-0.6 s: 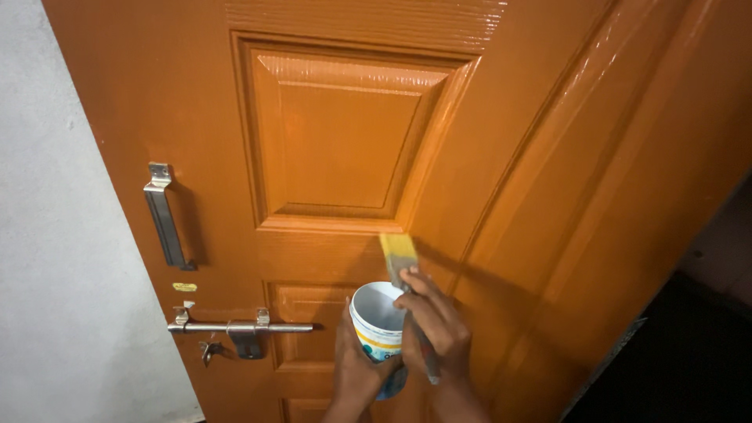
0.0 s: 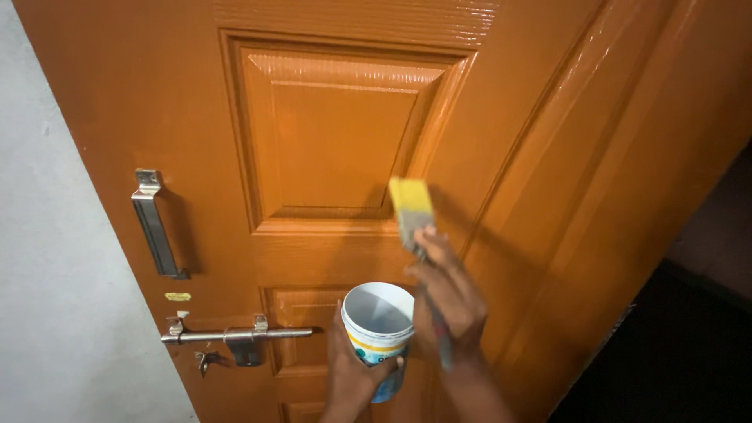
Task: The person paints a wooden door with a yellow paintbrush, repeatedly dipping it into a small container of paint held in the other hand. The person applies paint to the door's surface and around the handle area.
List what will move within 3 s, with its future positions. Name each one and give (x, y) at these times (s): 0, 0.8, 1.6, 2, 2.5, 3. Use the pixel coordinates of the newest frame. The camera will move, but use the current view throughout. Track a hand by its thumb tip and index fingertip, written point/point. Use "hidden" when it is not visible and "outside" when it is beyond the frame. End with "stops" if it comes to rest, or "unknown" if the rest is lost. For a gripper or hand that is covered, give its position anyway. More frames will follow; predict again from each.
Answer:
paintbrush with yellow bristles: (423, 253) (394, 264) (357, 272) (352, 286) (353, 280) (359, 273)
small white paint container: (378, 333) (368, 324) (333, 309) (328, 312) (332, 314) (335, 312)
left hand: (398, 360)/(339, 301) (396, 354)/(335, 296) (365, 333)/(298, 282) (361, 328)/(297, 282) (362, 334)/(299, 288) (369, 336)/(299, 288)
right hand: (430, 271)/(417, 269) (399, 277)/(385, 273) (364, 283)/(351, 281) (360, 302)/(345, 293) (361, 300)/(347, 292) (364, 295)/(353, 287)

